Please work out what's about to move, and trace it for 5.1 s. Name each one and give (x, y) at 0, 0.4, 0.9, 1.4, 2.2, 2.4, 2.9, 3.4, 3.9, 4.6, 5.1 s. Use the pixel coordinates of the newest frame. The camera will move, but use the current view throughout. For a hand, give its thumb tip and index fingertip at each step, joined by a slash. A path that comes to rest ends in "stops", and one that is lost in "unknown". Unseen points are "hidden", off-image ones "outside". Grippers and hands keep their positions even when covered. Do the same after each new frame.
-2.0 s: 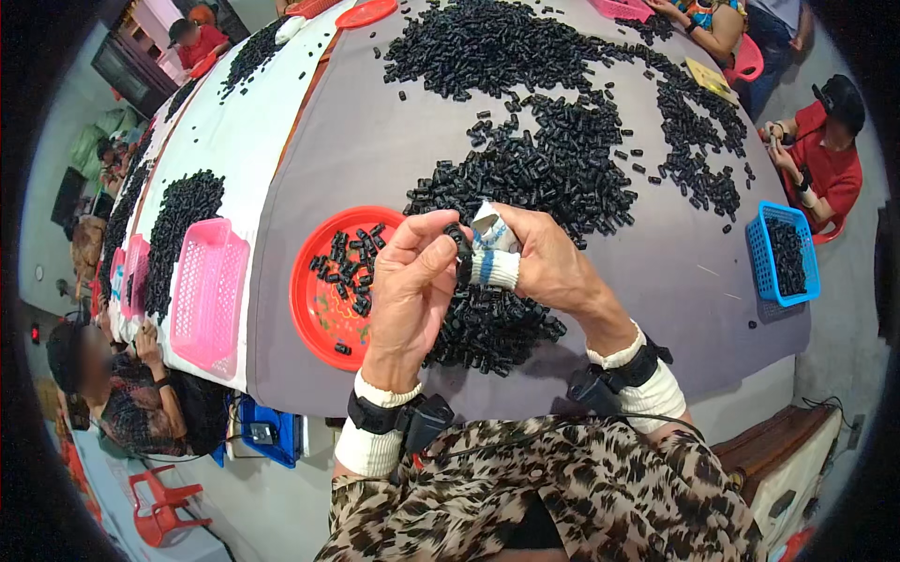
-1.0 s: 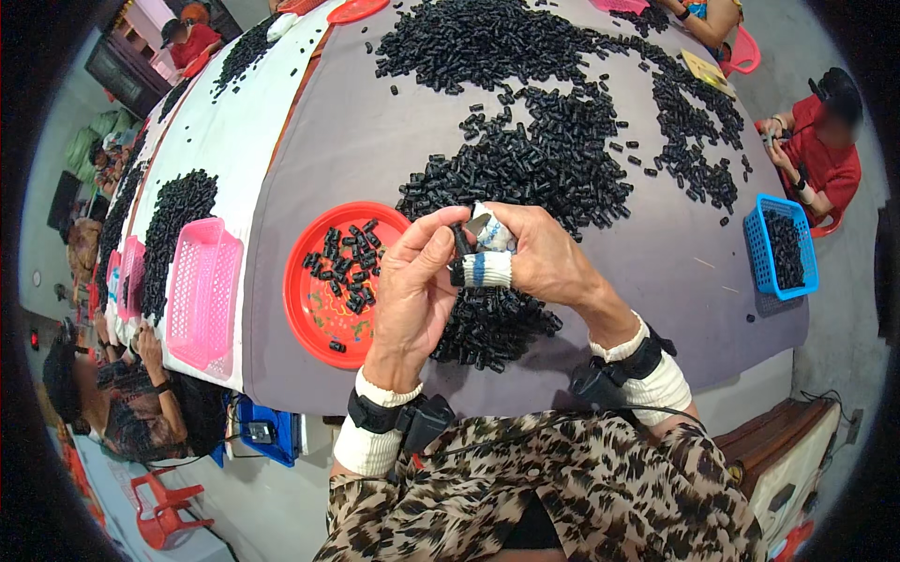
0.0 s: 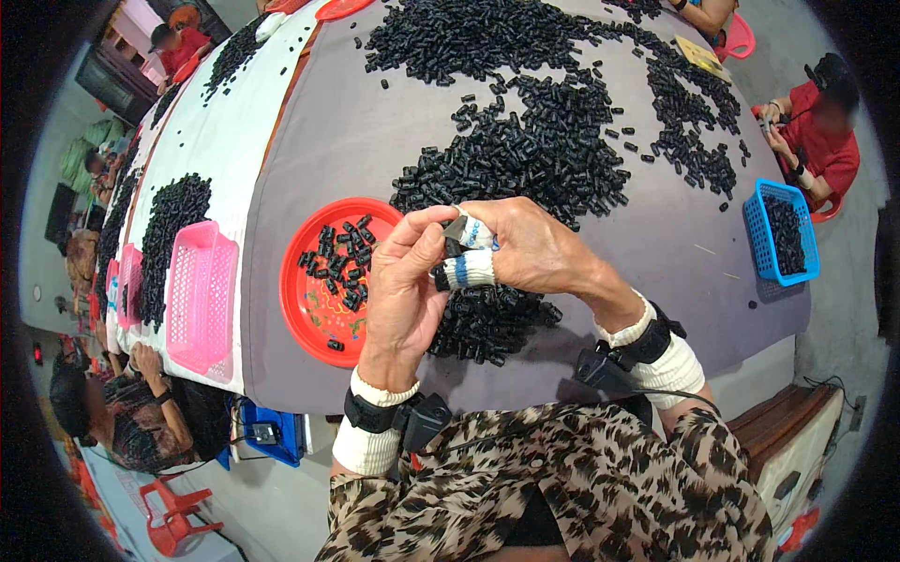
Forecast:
left hand: (430, 225)/(448, 208) (435, 226)/(453, 207) (437, 224)/(455, 209) (442, 230)/(457, 216) (453, 242)/(455, 213) (446, 228)/(460, 211) (441, 230)/(456, 210) (442, 225)/(460, 210) (442, 229)/(456, 215) (427, 227)/(449, 212) (431, 235)/(453, 215)

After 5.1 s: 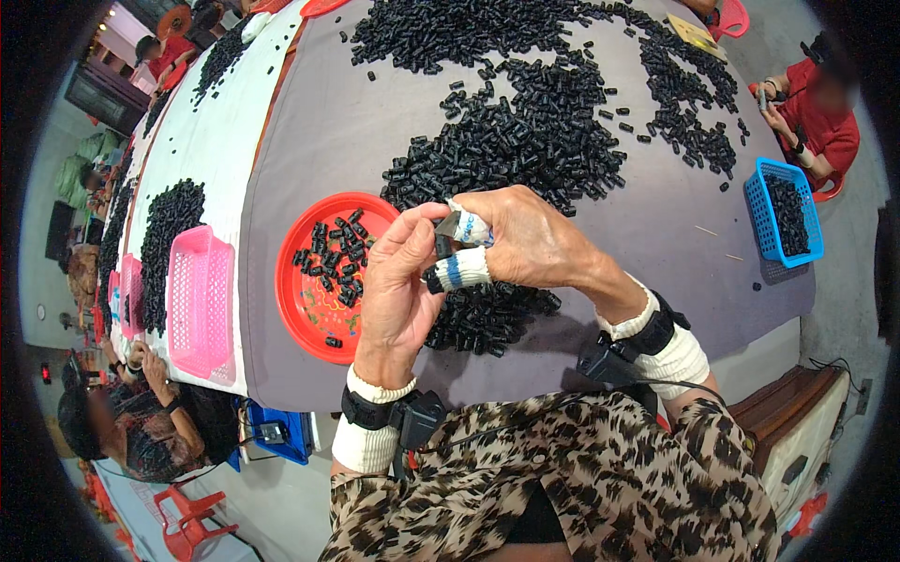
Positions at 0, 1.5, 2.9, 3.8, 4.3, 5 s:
small cloth-wrapped trimming blade: (449, 225) (453, 231) (456, 225) (464, 215) (467, 211) (455, 227)
left hand: (417, 227)/(440, 205) (425, 225)/(443, 209) stops

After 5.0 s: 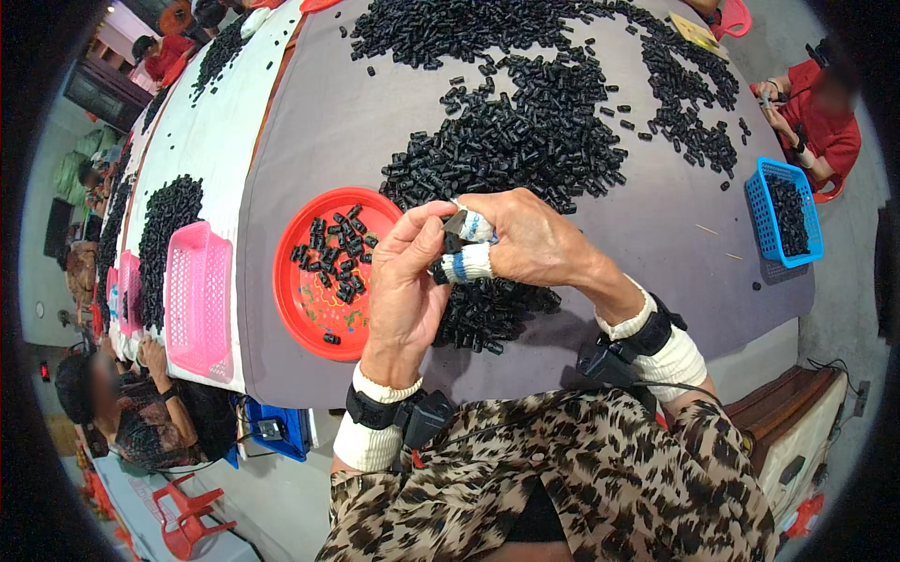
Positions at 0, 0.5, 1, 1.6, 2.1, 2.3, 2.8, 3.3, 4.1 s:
small cloth-wrapped trimming blade: (456, 223) (478, 194) (513, 181) (528, 195) (491, 184) (461, 171) (456, 166) (455, 172) (437, 184)
small black cylindrical part: (451, 242) (370, 243) hidden hidden hidden hidden hidden hidden hidden
small black cylindrical part: hidden hidden hidden hidden (426, 214) (409, 207) (422, 201) (422, 190) (429, 207)
left hand: (430, 220)/(447, 204) (354, 232)/(360, 220) (466, 252)/(463, 238) (501, 261)/(501, 251) (425, 228)/(418, 220) (391, 224)/(390, 211) (384, 201)/(403, 188) (385, 175)/(414, 158) (394, 183)/(430, 165)
right hand: (448, 266)/(469, 237) (468, 230)/(493, 217) (520, 204)/(518, 207) (525, 219)/(530, 220) (487, 219)/(493, 209) (448, 214)/(458, 198) (442, 207)/(434, 180) (436, 212)/(453, 195) (426, 245)/(449, 208)

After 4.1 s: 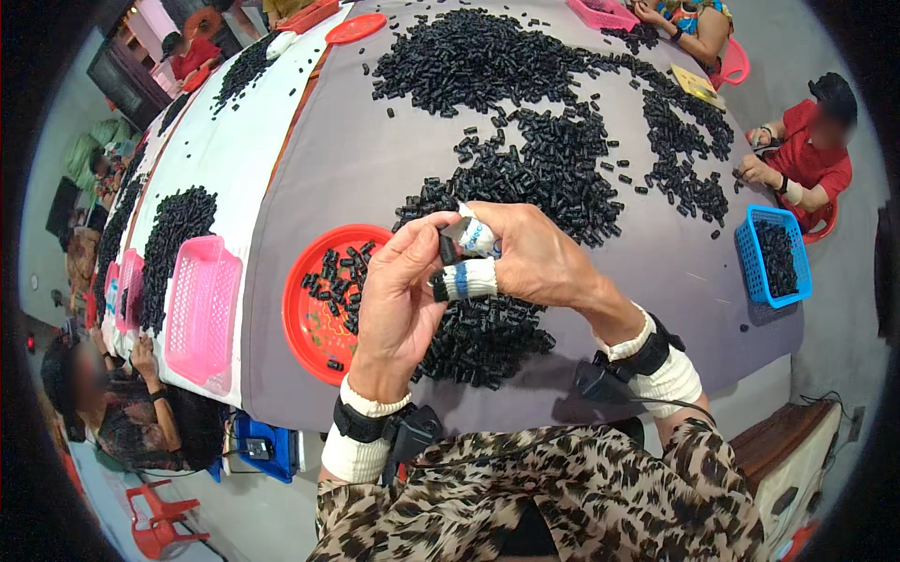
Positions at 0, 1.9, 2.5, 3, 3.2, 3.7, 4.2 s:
small cloth-wrapped trimming blade: (456, 230) (463, 244) (466, 247) (466, 251) (468, 254) stops
small black cylindrical part: (447, 250) (457, 262) (462, 267) (460, 270) (461, 274) stops
left hand: (419, 227)/(450, 213) (432, 238)/(457, 223) (439, 242)/(459, 231) (442, 245)/(460, 235) (445, 247)/(461, 239) unknown
right hand: (443, 283)/(463, 252) (451, 289)/(470, 256) (458, 295)/(471, 261) (455, 295)/(477, 269) (458, 299)/(476, 273) stops

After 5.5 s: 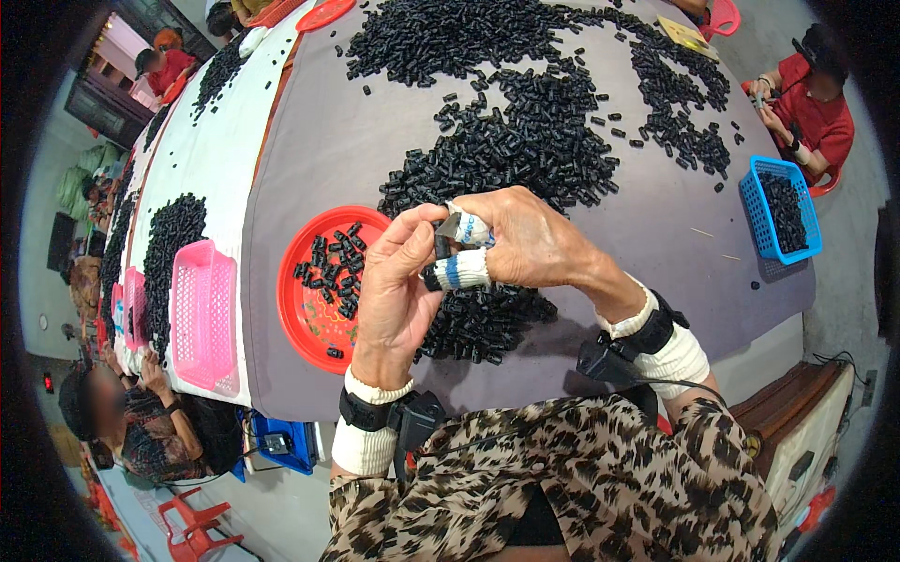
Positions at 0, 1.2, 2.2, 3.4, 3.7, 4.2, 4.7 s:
small cloth-wrapped trimming blade: (449, 226) (454, 215) (447, 229) (447, 223) (444, 229) (451, 222) (491, 193)
small black cylindrical part: (442, 246) (440, 237) (442, 252) (433, 244) (436, 249) (368, 249) hidden
left hand: (418, 224)/(437, 208) (415, 222)/(439, 202) (418, 232)/(437, 211) (414, 242)/(425, 211) (415, 244)/(426, 213) (357, 251)/(358, 229) (417, 252)/(414, 240)
right hand: (451, 268)/(470, 242) (444, 266)/(459, 236) (449, 271)/(462, 244) (439, 275)/(460, 245) (440, 281)/(465, 250) (443, 264)/(471, 241) (494, 215)/(507, 216)

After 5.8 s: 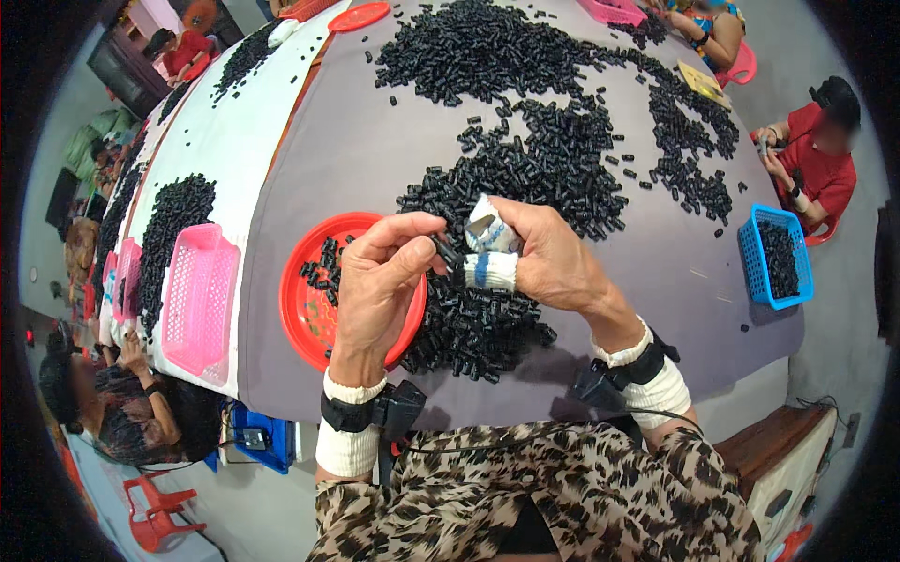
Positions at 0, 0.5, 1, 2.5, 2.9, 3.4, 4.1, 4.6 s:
small cloth-wrapped trimming blade: (481, 225) (447, 204) (451, 200) (454, 224) (452, 227) (455, 232) stops
small black cylindrical part: (444, 250) (412, 229) (422, 224) (444, 241) (446, 245) (448, 250) stops
left hand: (425, 242)/(434, 218) (389, 221)/(409, 195) (405, 215)/(424, 191) (424, 233)/(442, 206) unknown
right hand: (464, 267)/(477, 248) (424, 251)/(443, 226) (432, 249)/(451, 221) (445, 278)/(468, 245) (444, 279)/(465, 243) (448, 277)/(472, 249) (449, 283)/(470, 248) (451, 285)/(461, 246)

